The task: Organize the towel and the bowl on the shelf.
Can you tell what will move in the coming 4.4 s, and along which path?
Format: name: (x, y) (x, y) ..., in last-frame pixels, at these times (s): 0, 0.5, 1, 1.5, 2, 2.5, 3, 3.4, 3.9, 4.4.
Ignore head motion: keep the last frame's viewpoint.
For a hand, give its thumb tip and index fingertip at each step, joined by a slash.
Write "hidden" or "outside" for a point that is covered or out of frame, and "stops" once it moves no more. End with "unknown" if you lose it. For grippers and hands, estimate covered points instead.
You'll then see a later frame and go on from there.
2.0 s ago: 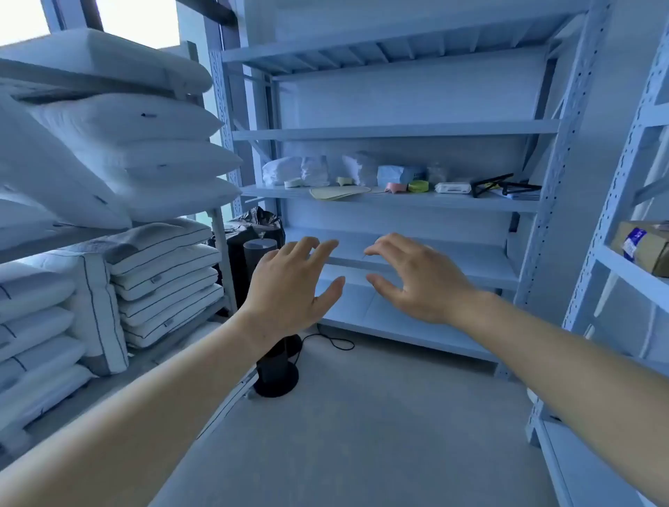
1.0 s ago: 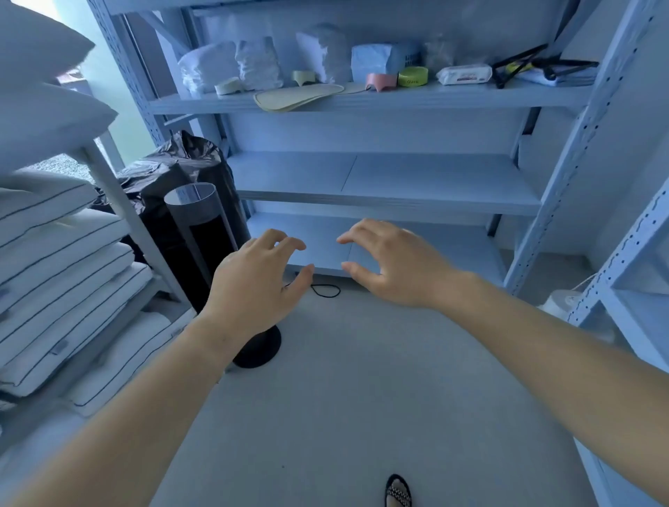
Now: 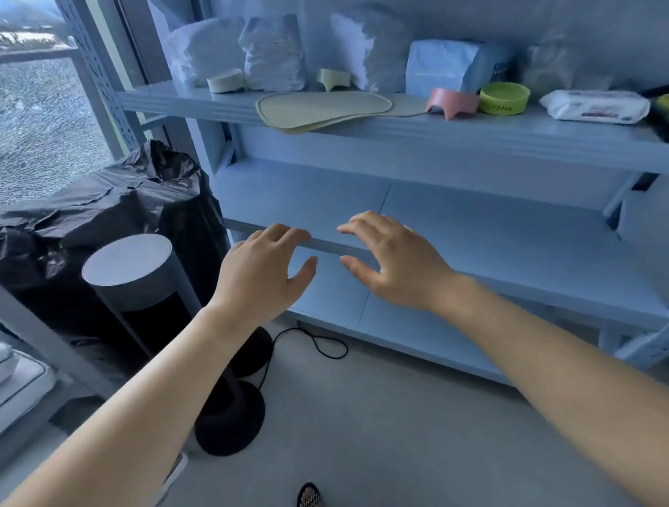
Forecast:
left hand: (314, 258)/(307, 236) (248, 149)/(245, 136) (256, 95)/(253, 87) (251, 70)/(247, 65) (222, 51)/(220, 44) (196, 57)/(195, 46) (195, 69)/(190, 35) (195, 68)/(189, 38) (201, 67)/(198, 42) (190, 77)/(185, 38)
right hand: (342, 257)/(341, 229) (266, 149)/(266, 135) (266, 93)/(265, 84) (258, 66)/(256, 56) (228, 47)/(228, 39) (205, 47)/(205, 38) (198, 56)/(200, 30) (192, 55)/(201, 35) (201, 57)/(209, 38) (196, 64)/(197, 31)

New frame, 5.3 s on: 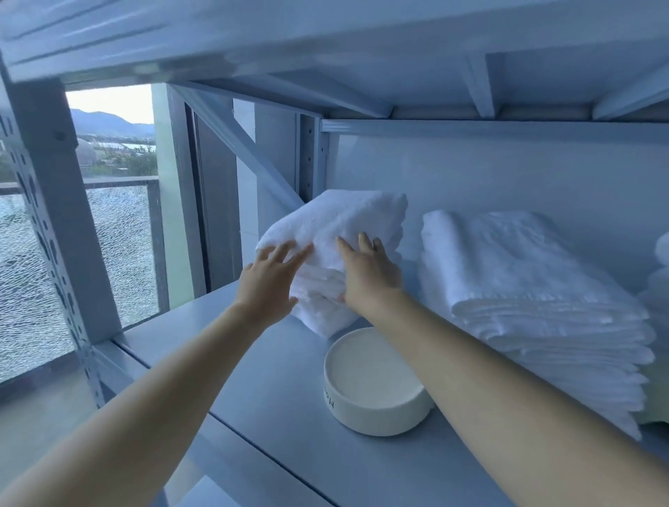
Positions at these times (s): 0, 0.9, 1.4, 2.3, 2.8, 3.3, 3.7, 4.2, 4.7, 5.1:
white cat-ear pet bowl: (376, 383) (376, 383) (376, 383) (376, 383) (376, 383) (376, 383) (390, 375) (410, 398) (388, 380) (397, 368)
stack of folded white hemmed towels: (533, 308) (524, 326) (515, 321) (500, 305) (512, 305) stops
left hand: (297, 295)/(307, 242) (540, 334)/(532, 274) (502, 365)/(522, 278) (469, 339)/(500, 267) (459, 405)/(453, 335) (420, 434)/(410, 372) (409, 430)/(411, 374) (405, 449)/(414, 376) (367, 408)/(386, 342) (374, 362)/(397, 336)
right hand: (347, 288)/(340, 230) (545, 323)/(543, 265) (546, 378)/(550, 286) (510, 351)/(526, 277) (498, 421)/(480, 367) (495, 436)/(476, 380) (499, 435)/(481, 379) (487, 454)/(473, 379) (419, 419)/(410, 342) (417, 415)/(425, 333)

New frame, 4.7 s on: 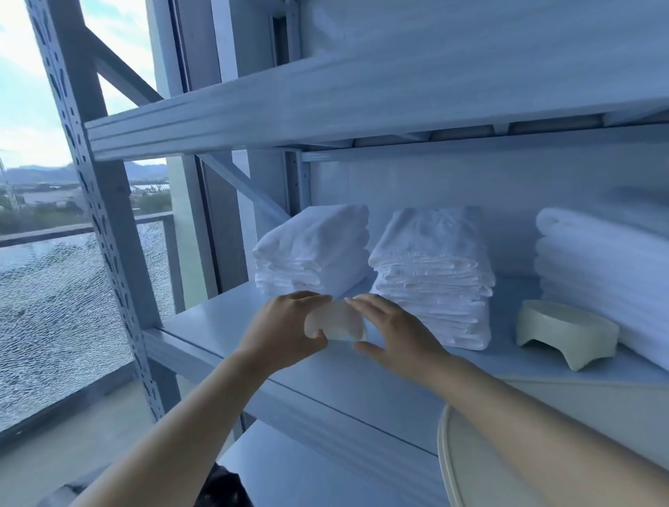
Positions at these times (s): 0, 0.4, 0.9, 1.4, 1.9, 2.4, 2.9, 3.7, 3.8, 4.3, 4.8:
white cat-ear pet bowl: (334, 320) (339, 312) (339, 312) (357, 307) (343, 320) (347, 334) (350, 337) (352, 342) (353, 342) (358, 343) (350, 341)
left hand: (319, 333)/(330, 295) (324, 308)/(337, 290) (321, 318)/(326, 279) (353, 354)/(353, 338) (323, 329)/(331, 328) (331, 347)/(339, 344) (334, 346)/(333, 329) (345, 363)/(334, 343) (344, 363)/(334, 343) (352, 356)/(354, 334) (462, 335)/(473, 318)
right hand: (352, 339)/(344, 293) (351, 337)/(356, 288) (347, 334)/(351, 284) (358, 324)/(360, 283) (350, 330)/(340, 284) (357, 361)/(360, 339) (363, 357)/(360, 332) (359, 365)/(368, 350) (358, 365)/(368, 350) (360, 356)/(368, 332) (497, 344)/(500, 326)

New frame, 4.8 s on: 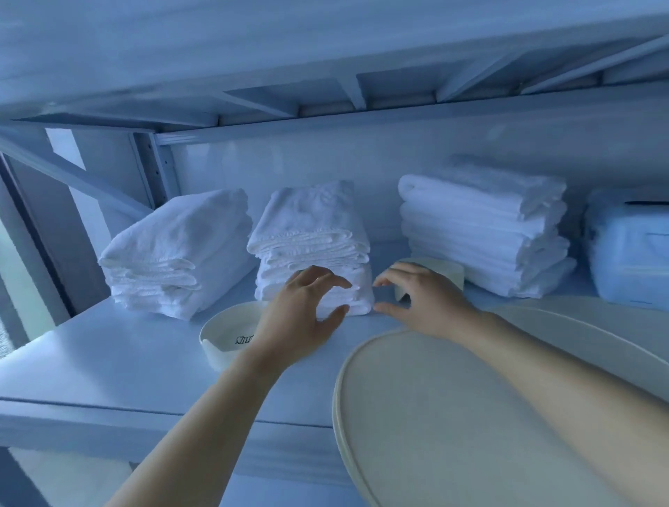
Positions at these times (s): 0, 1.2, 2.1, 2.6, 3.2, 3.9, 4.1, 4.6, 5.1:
pale yellow cat-ear pet bowl: (437, 273) (429, 280) (438, 281) (445, 280) (455, 262) (470, 259) (465, 261) (474, 269) (485, 277)
left hand: (342, 304)/(349, 285) (411, 299)/(417, 268) (427, 307)/(419, 267) (428, 298)/(424, 266) (429, 284)/(415, 254) (437, 258)/(402, 242) (424, 261)/(396, 255) (426, 279)/(396, 260) (426, 290)/(427, 279)
right hand: (374, 305)/(375, 287) (454, 296)/(439, 268) (453, 293)/(441, 268) (463, 291)/(446, 267) (460, 284)/(451, 263) (456, 286)/(445, 277) (449, 293)/(443, 281) (453, 289)/(448, 285) (457, 289)/(441, 281)

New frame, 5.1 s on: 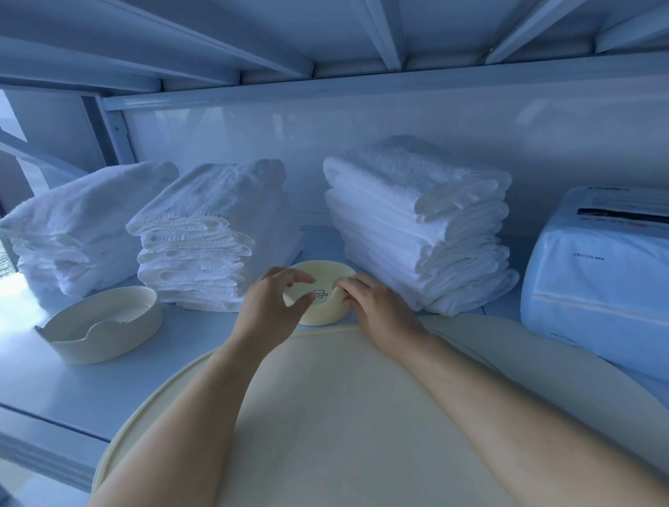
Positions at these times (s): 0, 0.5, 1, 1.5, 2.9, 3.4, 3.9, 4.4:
tall stack of folded white towels: (419, 224) (419, 224) (419, 224) (417, 217) (408, 217) (400, 213) stops
left hand: (312, 294)/(315, 282) (320, 285)/(328, 274) (416, 268)/(416, 254) (435, 290)/(446, 254) (389, 281)/(379, 246) (364, 259)/(373, 234) (384, 277)/(394, 243) (381, 263)/(394, 251)
right hand: (350, 295)/(335, 285) (347, 288)/(342, 257) (450, 273)/(451, 246) (447, 274)/(460, 227) (408, 279)/(403, 245) (418, 280)/(408, 247) (427, 279)/(411, 248) (427, 279)/(411, 259)

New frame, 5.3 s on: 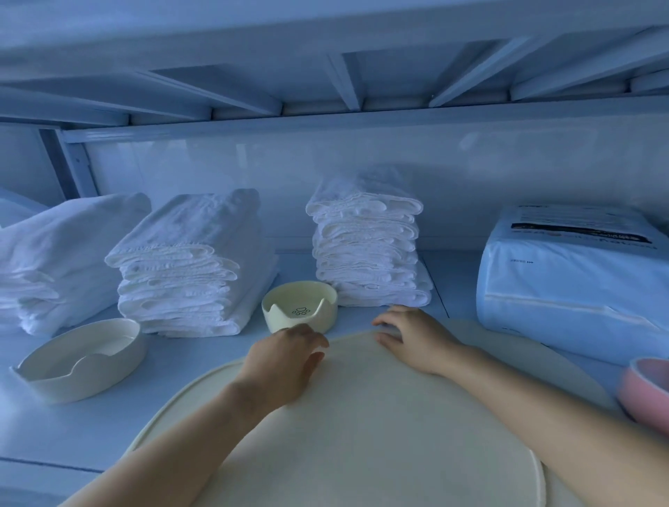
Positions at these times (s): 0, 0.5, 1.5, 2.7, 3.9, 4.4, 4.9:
beige oval rimmed mat: (340, 434) (336, 444) (284, 438) (255, 490) (255, 490) (255, 490) (282, 453)
left hand: (321, 347)/(332, 336) (282, 350)/(282, 338) (260, 330)/(264, 322) (370, 494)/(374, 455) (376, 481)/(384, 444) (259, 344)/(263, 344) (259, 339)/(253, 339)
right hand: (373, 332)/(371, 320) (379, 331)/(382, 321) (368, 321)/(372, 331) outside/(411, 465) (437, 433)/(443, 466) (371, 343)/(373, 318) (361, 331)/(377, 326)

